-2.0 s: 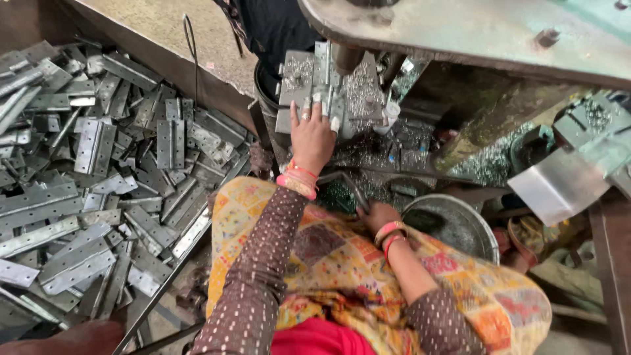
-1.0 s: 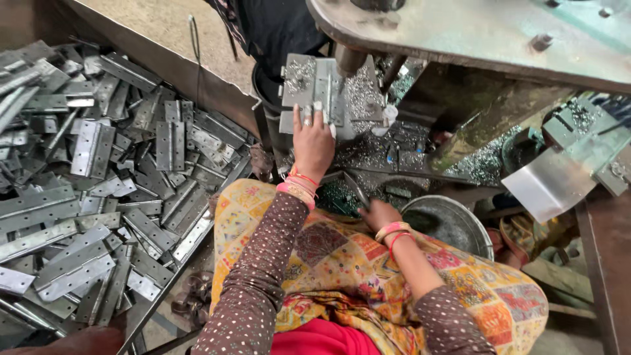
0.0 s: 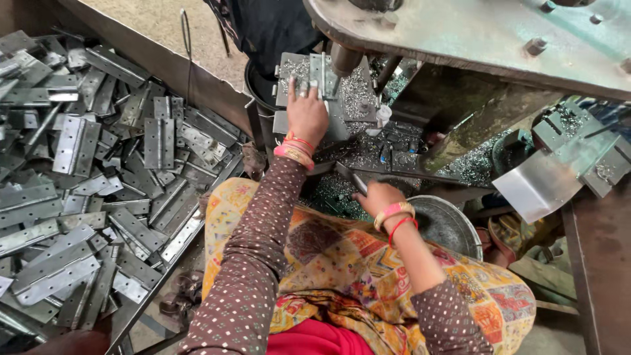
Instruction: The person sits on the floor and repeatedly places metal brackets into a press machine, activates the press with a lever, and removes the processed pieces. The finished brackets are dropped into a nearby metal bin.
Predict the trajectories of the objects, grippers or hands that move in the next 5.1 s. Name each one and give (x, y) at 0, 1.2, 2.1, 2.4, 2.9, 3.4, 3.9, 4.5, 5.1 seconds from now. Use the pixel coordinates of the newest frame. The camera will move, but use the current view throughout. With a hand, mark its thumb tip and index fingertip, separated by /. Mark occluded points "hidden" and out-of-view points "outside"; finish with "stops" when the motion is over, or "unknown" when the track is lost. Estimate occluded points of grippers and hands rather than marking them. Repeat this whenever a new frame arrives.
metal press lever: (356, 180) (353, 180) (349, 176) (345, 182) (349, 181) (350, 188) (347, 190) (352, 177) (357, 181)
steel hinge bracket: (323, 76) (338, 109) (321, 101) (322, 99) (322, 102) (320, 88) (319, 80) (322, 70) (317, 65)
left hand: (322, 106)/(317, 103) (333, 119)/(324, 110) (324, 131)/(316, 122) (327, 125)/(314, 113) (322, 124)/(314, 120) (321, 116)/(312, 104) (324, 106)/(317, 104) (321, 99)/(317, 99) (285, 112)/(281, 111)
right hand: (356, 197)/(373, 196) (353, 186)/(364, 180) (350, 195)/(367, 189) (348, 202)/(359, 206) (351, 199)/(367, 203) (351, 204)/(362, 200) (348, 207)/(360, 202) (354, 197)/(370, 195) (356, 195)/(370, 189)

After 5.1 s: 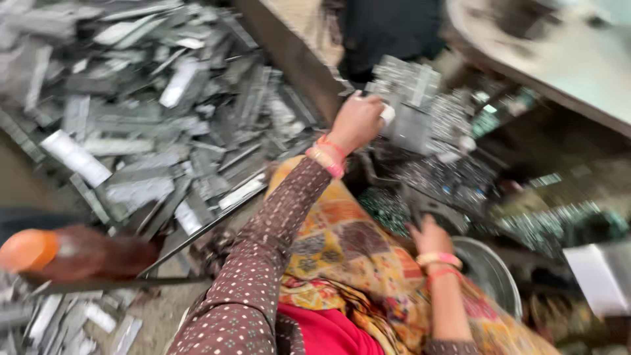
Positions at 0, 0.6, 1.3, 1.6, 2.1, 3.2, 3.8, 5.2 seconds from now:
metal press lever: (413, 210) (420, 203) (413, 206) (410, 207) (413, 207) (403, 218) (405, 215) (412, 203)
steel hinge bracket: (418, 86) (418, 86) (418, 86) (418, 86) (432, 85) hidden hidden hidden
steel hinge bracket: (252, 97) (266, 102) (402, 119) (411, 136) (418, 122) (424, 117) (427, 103) (421, 140)
left hand: (380, 119)/(376, 117) (258, 103)/(250, 94) (391, 123)/(382, 100) (404, 153)/(393, 137) (420, 148)/(410, 138) (414, 143)/(406, 136) (425, 126)/(419, 116) (412, 169)/(409, 162)
right hand: (407, 223)/(423, 222) (416, 223)/(432, 227) (407, 225)/(423, 226) (404, 225)/(421, 228) (406, 224)/(425, 227) (396, 233)/(407, 234) (402, 230)/(413, 233) (422, 214)/(434, 212)

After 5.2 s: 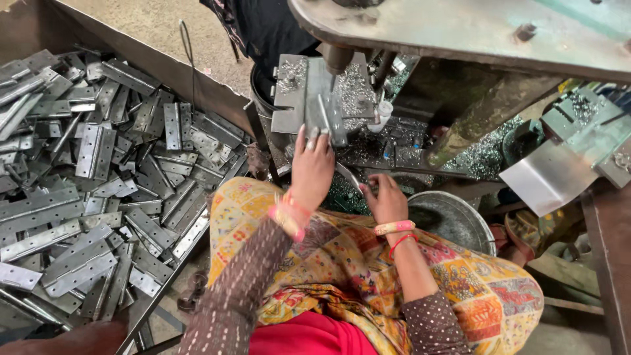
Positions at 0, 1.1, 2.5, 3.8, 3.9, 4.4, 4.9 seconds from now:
metal press lever: (349, 177) (354, 180) (354, 194) (353, 182) (353, 191) (354, 177) (352, 173)
steel hinge bracket: (323, 119) (319, 113) (317, 107) (317, 84) (314, 80) (317, 87) (317, 87)
left hand: (330, 149)/(326, 143) (318, 138)/(305, 119) (326, 130)/(317, 124) (327, 112)/(322, 111) (326, 108)/(319, 103) (339, 180)/(333, 158) (322, 128)/(315, 116)
right hand: (361, 184)/(372, 178) (354, 189)/(366, 181) (355, 205)/(366, 208) (357, 202)/(371, 204) (356, 206)/(369, 207) (355, 193)/(372, 192) (352, 190)/(370, 188)

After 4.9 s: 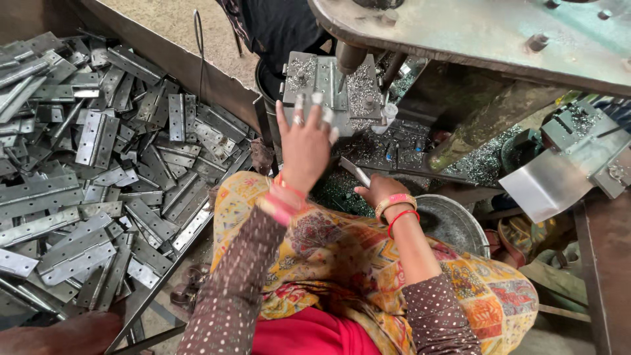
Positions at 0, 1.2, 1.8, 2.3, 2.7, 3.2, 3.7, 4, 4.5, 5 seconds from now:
metal press lever: (357, 174) (360, 181) (369, 185) (377, 177) (376, 177) (369, 185) (357, 182) (358, 178) (359, 189) (359, 191)
steel hinge bracket: (332, 85) (331, 79) (334, 68) (334, 68) (334, 68) (334, 68) (334, 68) (333, 67) (333, 59) hidden
steel hinge bracket: (182, 117) (182, 117) (182, 117) (182, 117) (170, 132) (289, 117) (340, 119) (334, 110) (332, 102) (330, 98)
left hand: (334, 128)/(327, 115) (331, 110)/(325, 110) (309, 106)/(308, 105) (194, 130)/(176, 124) (191, 130)/(182, 126) (277, 133)/(272, 119) (338, 152)/(332, 142) (335, 141)/(329, 130) (332, 136)/(327, 130) (333, 120)/(329, 114)
right hand: (357, 190)/(374, 190) (361, 200)/(375, 200) (366, 202)/(372, 201) (379, 196)/(396, 197) (377, 196)/(393, 197) (367, 201)/(383, 201) (360, 202)/(377, 203) (359, 196)/(378, 196) (360, 208)/(372, 208) (360, 208)/(373, 205)

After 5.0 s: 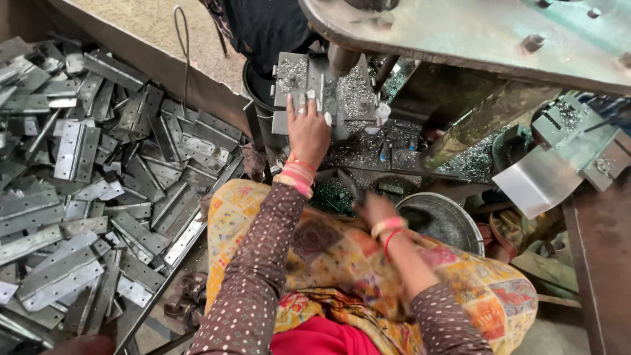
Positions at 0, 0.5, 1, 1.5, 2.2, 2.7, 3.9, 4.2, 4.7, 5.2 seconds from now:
metal press lever: (351, 187) (353, 177) (352, 180) (352, 192) (352, 189) (349, 175) (354, 176) (350, 172) (350, 173) (346, 182)
steel hinge bracket: (320, 94) (322, 94) (321, 81) (326, 83) (326, 69) (321, 72) (343, 118) (317, 102) (330, 108) (325, 99)
left hand: (323, 117)/(318, 111) (323, 122)/(321, 118) (324, 109)/(319, 108) (328, 113)/(326, 114) (321, 99)/(318, 98) (320, 101)/(313, 103) (327, 127)/(322, 121) (320, 123)/(316, 117) (334, 131)/(321, 118) (325, 130)/(316, 122)
right hand: (353, 204)/(366, 200) (358, 196)/(372, 195) (355, 197)/(368, 197) (356, 206)/(365, 205) (356, 201)/(369, 199) (353, 192)/(368, 192) (362, 175)/(373, 164) (358, 176)/(370, 165) (355, 179)/(366, 171) (352, 199)/(363, 196)

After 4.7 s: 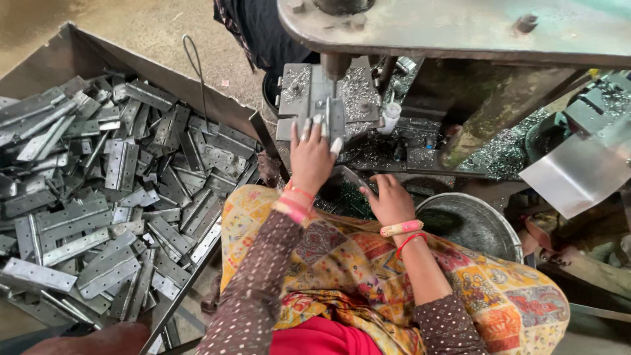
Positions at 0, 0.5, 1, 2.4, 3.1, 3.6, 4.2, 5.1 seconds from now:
metal press lever: (357, 181) (359, 190) (360, 188) (363, 186) (367, 186) (371, 186) (368, 187) (358, 190)
steel hinge bracket: (327, 119) (325, 111) (327, 103) (324, 90) (327, 81) (319, 77) stops
steel hinge bracket: (192, 151) (192, 151) (192, 151) (192, 151) (192, 151) (192, 151) (193, 143) (316, 130)
left hand: (336, 141)/(324, 129) (329, 140)/(321, 133) (330, 124)/(323, 121) (326, 116)/(322, 116) (328, 110)/(325, 112) (308, 120)/(307, 114) (196, 159)/(182, 153) (303, 155)/(291, 137)
right hand: (361, 188)/(374, 180) (366, 208)/(378, 205) (364, 208)/(376, 207) (366, 205)/(382, 202) (369, 203)/(386, 201) (369, 203)/(387, 199) (367, 204)/(384, 202) (362, 210)/(379, 205)

